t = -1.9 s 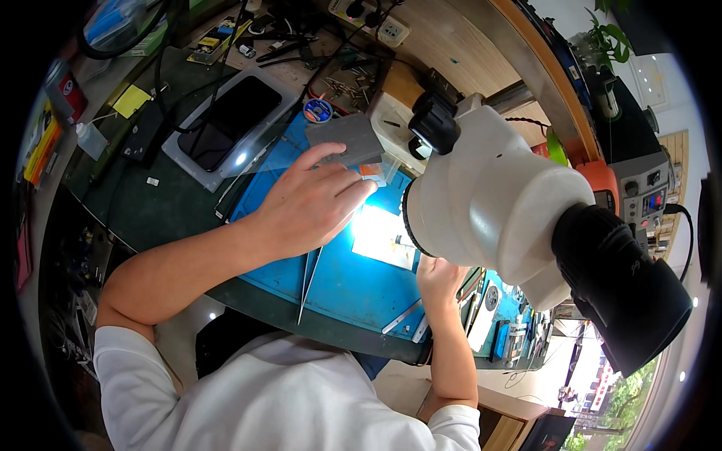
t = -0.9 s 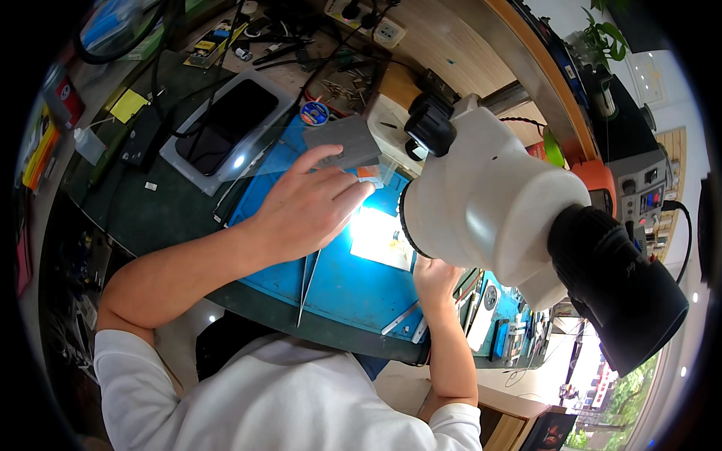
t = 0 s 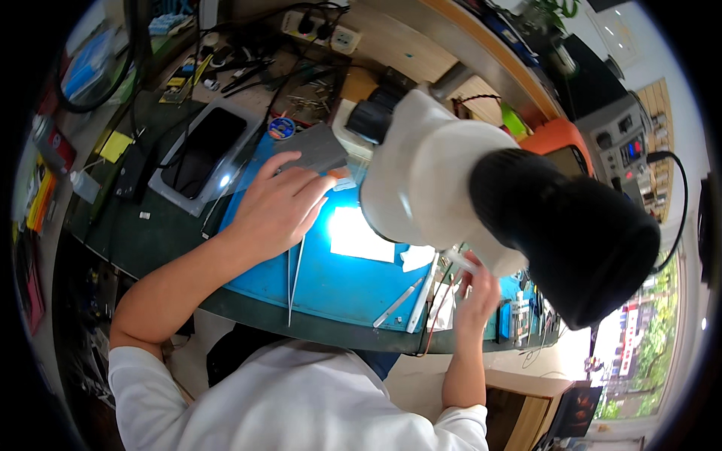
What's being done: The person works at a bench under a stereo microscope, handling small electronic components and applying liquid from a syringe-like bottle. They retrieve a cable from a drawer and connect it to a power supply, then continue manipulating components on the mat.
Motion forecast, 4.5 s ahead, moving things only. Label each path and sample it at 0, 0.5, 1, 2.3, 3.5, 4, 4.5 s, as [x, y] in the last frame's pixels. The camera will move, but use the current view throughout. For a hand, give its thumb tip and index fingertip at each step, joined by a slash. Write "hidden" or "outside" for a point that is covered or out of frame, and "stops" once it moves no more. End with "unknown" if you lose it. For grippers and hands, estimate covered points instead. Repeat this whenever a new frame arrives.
small white syringe: [460, 260] [475, 287] [464, 304] [464, 304] hidden hidden hidden
small round desoldering wick spool: hidden [294, 191] [294, 191] [296, 263] hidden hidden hidden
left hand: [320, 200]/[333, 182] [357, 284]/[359, 276] [243, 216]/[244, 199] [308, 238]/[315, 250] [326, 239]/[323, 230] [323, 255]/[334, 231] [320, 253]/[326, 228]
right hand: [480, 267]/[470, 261] [455, 302]/[467, 295] [552, 309]/[566, 293] [614, 278]/[609, 273] [423, 291]/[441, 278] [381, 284]/[390, 267] [385, 290]/[394, 277]

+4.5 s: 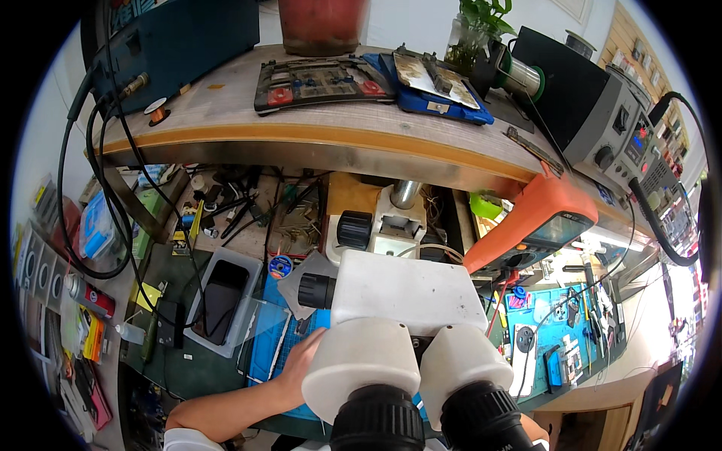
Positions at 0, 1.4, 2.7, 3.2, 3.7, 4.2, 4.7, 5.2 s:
right hand: [419, 381]/[426, 366] [423, 396]/[425, 381] stops

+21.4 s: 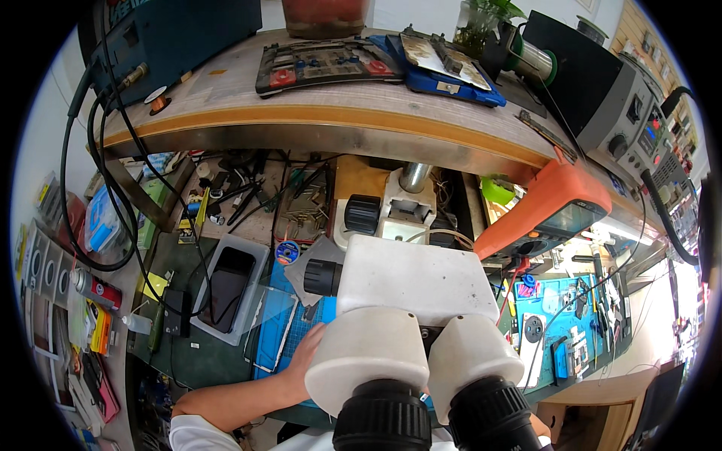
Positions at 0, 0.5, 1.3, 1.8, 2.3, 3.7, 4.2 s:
left hand: [355, 370]/[362, 342] [356, 369]/[363, 342] [353, 372]/[359, 345] [346, 369]/[345, 338] [348, 363]/[345, 329] [345, 358]/[341, 330] [330, 335]/[326, 309]

